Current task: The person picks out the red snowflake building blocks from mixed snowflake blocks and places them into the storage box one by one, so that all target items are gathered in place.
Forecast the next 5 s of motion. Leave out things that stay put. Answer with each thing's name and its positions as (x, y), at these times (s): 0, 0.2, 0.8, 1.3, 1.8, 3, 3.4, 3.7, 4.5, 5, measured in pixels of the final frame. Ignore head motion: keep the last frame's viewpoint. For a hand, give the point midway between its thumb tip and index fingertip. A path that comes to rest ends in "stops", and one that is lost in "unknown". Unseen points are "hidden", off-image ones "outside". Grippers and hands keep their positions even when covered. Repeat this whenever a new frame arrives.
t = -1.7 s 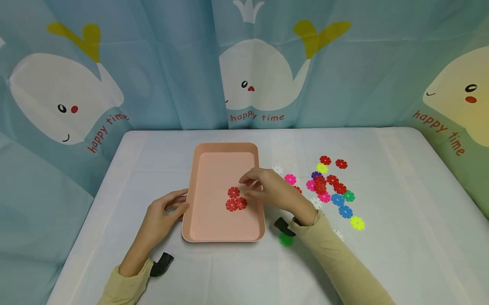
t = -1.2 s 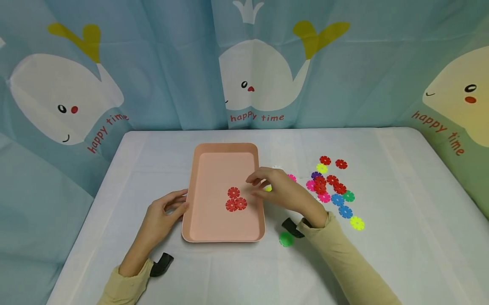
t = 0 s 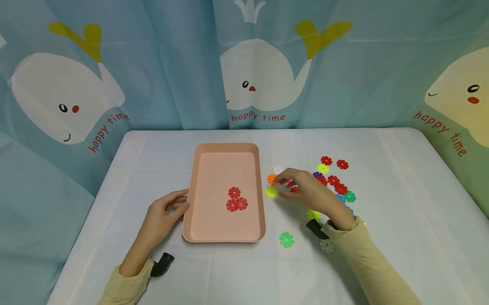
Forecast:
red snowflake block: (295, 190) (295, 190) (295, 190) (296, 191) (296, 192) (291, 191) (285, 190) (280, 189) (268, 183) (261, 184)
right hand: (287, 190) (290, 190) (298, 191) (302, 192) (303, 195) (299, 192) (293, 191) (287, 189) (275, 184) (267, 185)

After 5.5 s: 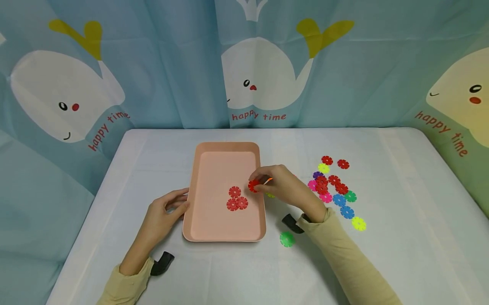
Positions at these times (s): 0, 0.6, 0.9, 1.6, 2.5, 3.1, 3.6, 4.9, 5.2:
red snowflake block: (254, 186) (247, 186) (245, 188) (240, 190) stops
right hand: (261, 187) (254, 189) (250, 190) (247, 192) (247, 192) (248, 194) (254, 193) (275, 196) (283, 195)

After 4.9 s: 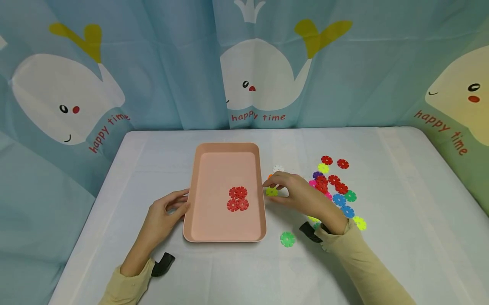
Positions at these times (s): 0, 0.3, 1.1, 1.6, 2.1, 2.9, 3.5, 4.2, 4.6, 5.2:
right hand: (275, 196) (282, 195) (297, 193) (306, 191) (312, 189) (321, 186) (327, 185) (327, 188) (326, 188) (321, 187)

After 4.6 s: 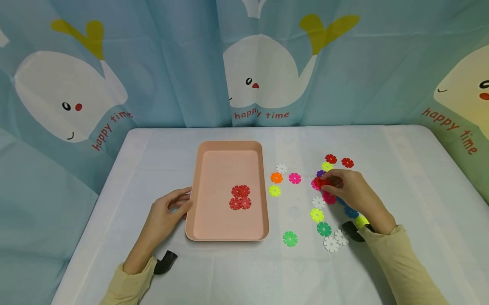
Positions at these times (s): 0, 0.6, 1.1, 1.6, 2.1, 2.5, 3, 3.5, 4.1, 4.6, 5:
red snowflake block: (321, 183) (316, 184) (309, 185) (300, 183) (291, 182) (282, 181) (273, 178) (265, 176) (257, 176) (251, 177) (249, 178)
right hand: (330, 187) (325, 186) (316, 187) (307, 185) (297, 183) (289, 181) (281, 179) (272, 177) (265, 177) (259, 177) (257, 178)

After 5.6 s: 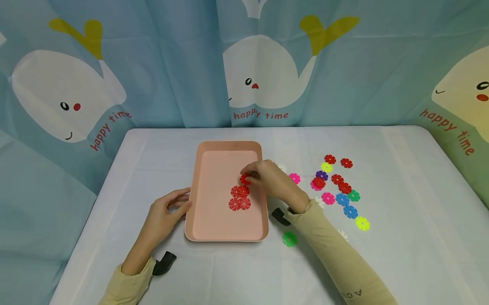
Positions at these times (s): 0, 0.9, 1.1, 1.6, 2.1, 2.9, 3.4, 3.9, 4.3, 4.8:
right hand: (253, 179) (250, 180) (249, 179) (249, 179) (248, 181) (258, 183) (268, 182) (279, 182) (287, 184) (298, 185)

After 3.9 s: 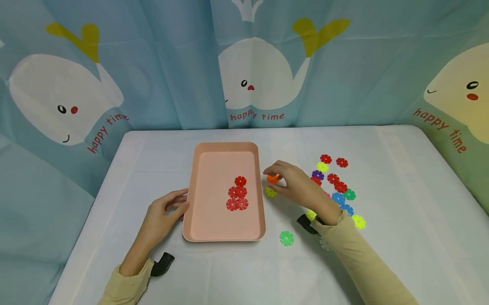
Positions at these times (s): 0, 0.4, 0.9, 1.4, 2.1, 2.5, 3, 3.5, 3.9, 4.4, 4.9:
right hand: (275, 181) (284, 184) (294, 185) (303, 184) (314, 183) (318, 182) (320, 182) (321, 183) (321, 184) (323, 180) (326, 175)

